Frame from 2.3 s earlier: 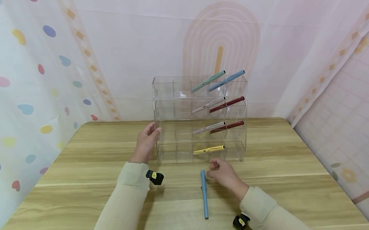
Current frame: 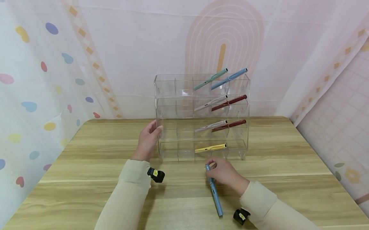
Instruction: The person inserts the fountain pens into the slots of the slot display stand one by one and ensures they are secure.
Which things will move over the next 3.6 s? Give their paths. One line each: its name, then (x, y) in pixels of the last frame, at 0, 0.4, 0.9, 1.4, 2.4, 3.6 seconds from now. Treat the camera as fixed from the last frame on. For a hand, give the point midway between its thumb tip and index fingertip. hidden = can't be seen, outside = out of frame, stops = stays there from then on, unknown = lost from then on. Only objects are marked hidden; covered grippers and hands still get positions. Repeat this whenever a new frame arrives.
light blue fountain pen: (214, 191) (223, 185) (230, 170) (237, 154) (242, 140) (231, 146)
right hand: (197, 169) (211, 163) (224, 149) (238, 138) (244, 135) (231, 142)

